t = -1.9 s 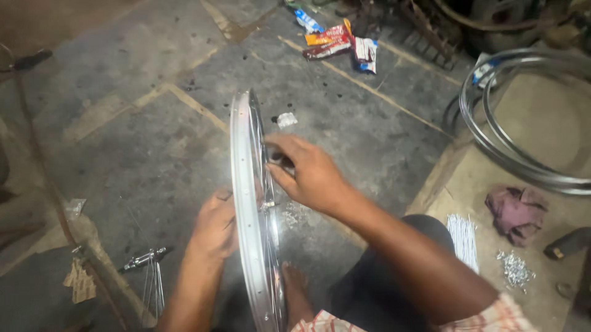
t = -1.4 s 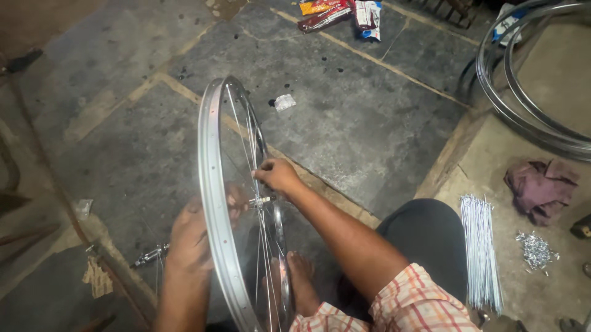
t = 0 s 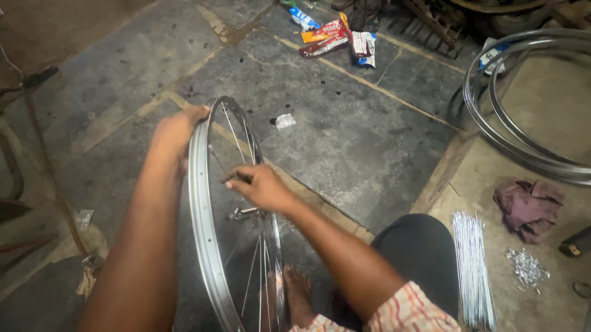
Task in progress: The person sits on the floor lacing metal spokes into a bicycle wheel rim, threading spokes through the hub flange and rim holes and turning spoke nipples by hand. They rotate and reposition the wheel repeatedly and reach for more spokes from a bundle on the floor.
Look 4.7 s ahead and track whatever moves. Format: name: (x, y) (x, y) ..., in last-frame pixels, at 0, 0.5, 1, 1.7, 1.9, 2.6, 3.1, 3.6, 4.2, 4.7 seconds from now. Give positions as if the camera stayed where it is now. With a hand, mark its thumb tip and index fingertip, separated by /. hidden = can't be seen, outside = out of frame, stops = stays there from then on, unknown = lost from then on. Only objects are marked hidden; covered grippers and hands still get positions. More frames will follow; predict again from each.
left hand: (203, 109)/(207, 121) (196, 124)/(217, 127) (205, 209)/(218, 194) (224, 199)/(235, 185) (216, 197)/(228, 184) (301, 271)/(301, 264) (222, 229)/(218, 212) (263, 216)/(258, 188) (263, 215)/(259, 189) (260, 193)/(263, 178)
right hand: (228, 187)/(224, 180) (243, 181)/(250, 163) (256, 175)/(261, 172) (240, 166)/(238, 155) (231, 173)/(240, 140) (518, 290)/(523, 287) (484, 230)/(487, 227) (254, 192)/(253, 181) (244, 200)/(245, 195) (250, 196)/(247, 184)

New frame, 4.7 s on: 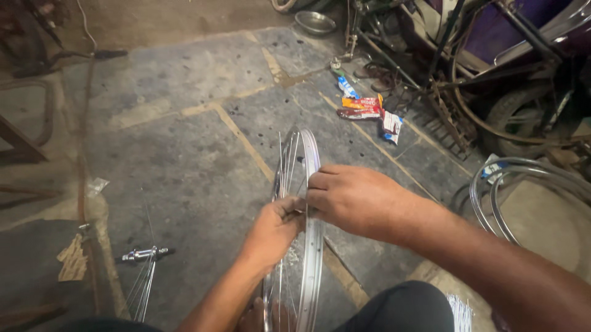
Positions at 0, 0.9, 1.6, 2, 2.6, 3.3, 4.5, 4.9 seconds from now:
partly laced silver bicycle wheel: (295, 231) (294, 224) (290, 224) (288, 221) (282, 216) (260, 222) (283, 220) (287, 221)
left hand: (305, 221)/(312, 209) (303, 215)/(304, 199) (298, 211)/(304, 194) (290, 208)/(299, 193) (285, 201)/(294, 189) (266, 125)/(269, 135) (284, 228)/(288, 222) (288, 240)/(288, 220)
right hand: (319, 219)/(319, 209) (317, 216)/(302, 202) (315, 213)/(298, 200) (303, 213)/(291, 198) (298, 212)/(288, 200) (410, 247)/(417, 237) (483, 293)/(490, 295) (475, 282)/(480, 283)

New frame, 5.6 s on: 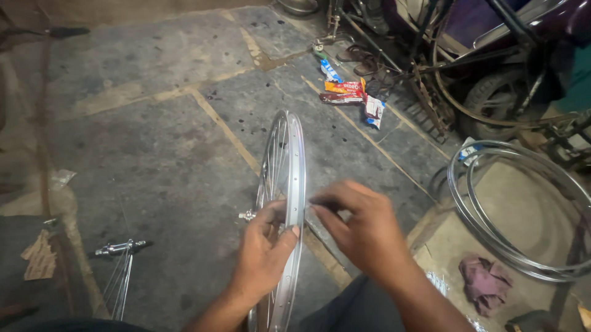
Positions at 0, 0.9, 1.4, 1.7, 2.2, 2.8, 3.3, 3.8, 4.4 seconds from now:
partly laced silver bicycle wheel: (280, 219) (276, 216) (275, 209) (273, 207) (274, 207) (274, 207) (274, 206) (276, 205) (285, 201)
left hand: (296, 230)/(296, 207) (283, 222)/(288, 206) (285, 219)/(296, 203) (286, 216)/(293, 200) (284, 210)/(288, 196) (283, 208)/(293, 193) (283, 211)/(292, 194) (280, 211)/(290, 197) (302, 220)/(283, 192)
right hand: (317, 209)/(318, 200) (299, 220)/(297, 207) (300, 216)/(293, 205) (297, 216)/(284, 202) (298, 215)/(279, 199) (295, 218)/(282, 203) (292, 221)/(292, 208) (291, 223)/(281, 207) (347, 208)/(347, 198)

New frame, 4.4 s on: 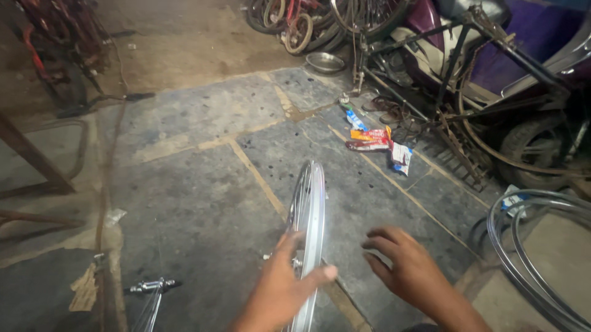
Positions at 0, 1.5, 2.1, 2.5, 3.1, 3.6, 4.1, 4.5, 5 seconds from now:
partly laced silver bicycle wheel: (305, 249) (278, 271) (281, 247) (281, 261) (278, 264) (277, 260) (275, 264) stops
left hand: (321, 269)/(304, 239) (206, 274)/(210, 282) (194, 276)/(198, 284) (198, 276)/(202, 290) (210, 264)/(201, 251) (284, 279)/(268, 247) (271, 276)/(275, 244) (285, 282)/(273, 244) (291, 264)/(278, 242)
right hand: (367, 260)/(367, 248) (354, 263)/(363, 270) (358, 240)/(357, 250) (349, 258)/(351, 262) (349, 278)/(360, 279) (280, 271)/(279, 239) (276, 279)/(291, 249) (279, 274)/(282, 242) (286, 270)/(286, 240)

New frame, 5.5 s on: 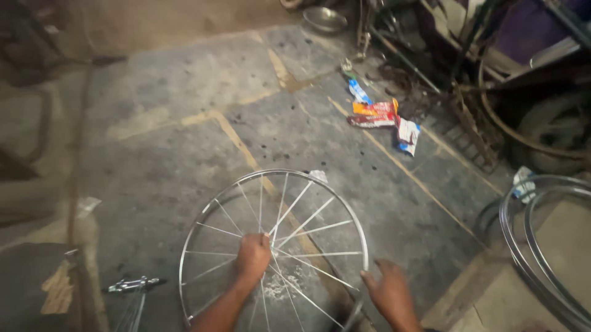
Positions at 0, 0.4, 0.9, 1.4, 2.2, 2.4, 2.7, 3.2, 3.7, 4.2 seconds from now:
partly laced silver bicycle wheel: (274, 256) (305, 255) (249, 267) (190, 283) (210, 265) (206, 283) (223, 271) (270, 278) (251, 276) (261, 292)
left hand: (269, 229)/(266, 234) (274, 230)/(278, 236) (241, 256)/(248, 251) (153, 252)/(153, 213) (171, 262)/(167, 209) (180, 262)/(176, 220) (251, 311)/(268, 306) outside outside outside
right hand: (364, 274)/(378, 260) (384, 269)/(386, 245) (219, 296)/(247, 245) (252, 254)/(256, 245) (273, 254)/(276, 245) (395, 255)/(402, 256) outside outside outside outside

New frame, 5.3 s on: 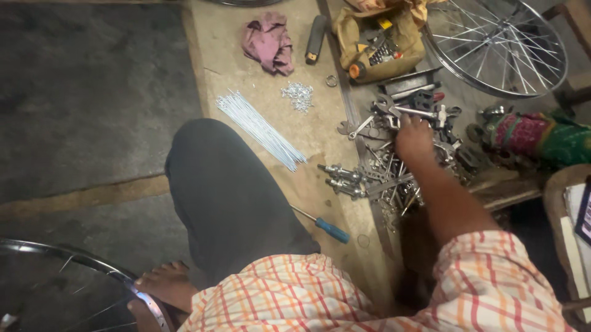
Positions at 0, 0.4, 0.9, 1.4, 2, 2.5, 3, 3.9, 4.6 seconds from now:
partly laced silver bicycle wheel: (65, 295) (53, 290) (47, 283) (42, 292) outside (4, 327) (5, 323) (20, 327) (22, 327)
blue-handled screwdriver: (323, 225) (314, 217) (407, 150) (403, 132) stops
pair of steel spanners: (411, 124) (405, 145) hidden hidden hidden hidden hidden hidden hidden
left hand: (147, 295)/(129, 291) (118, 303)/(115, 291) (112, 302)/(146, 284) (117, 291)/(145, 272) (123, 291)/(149, 269) (119, 306)/(138, 281) (127, 301)/(142, 278) (173, 273)/(154, 282) (177, 266)/(162, 275)
right hand: (405, 134)/(405, 122) (306, 222)/(303, 212) (408, 128)/(422, 123) (342, 137)/(340, 129) (267, 125)/(272, 117) (268, 116)/(269, 114) (258, 89)/(261, 88) (269, 130)/(275, 118) (266, 140)/(268, 115)

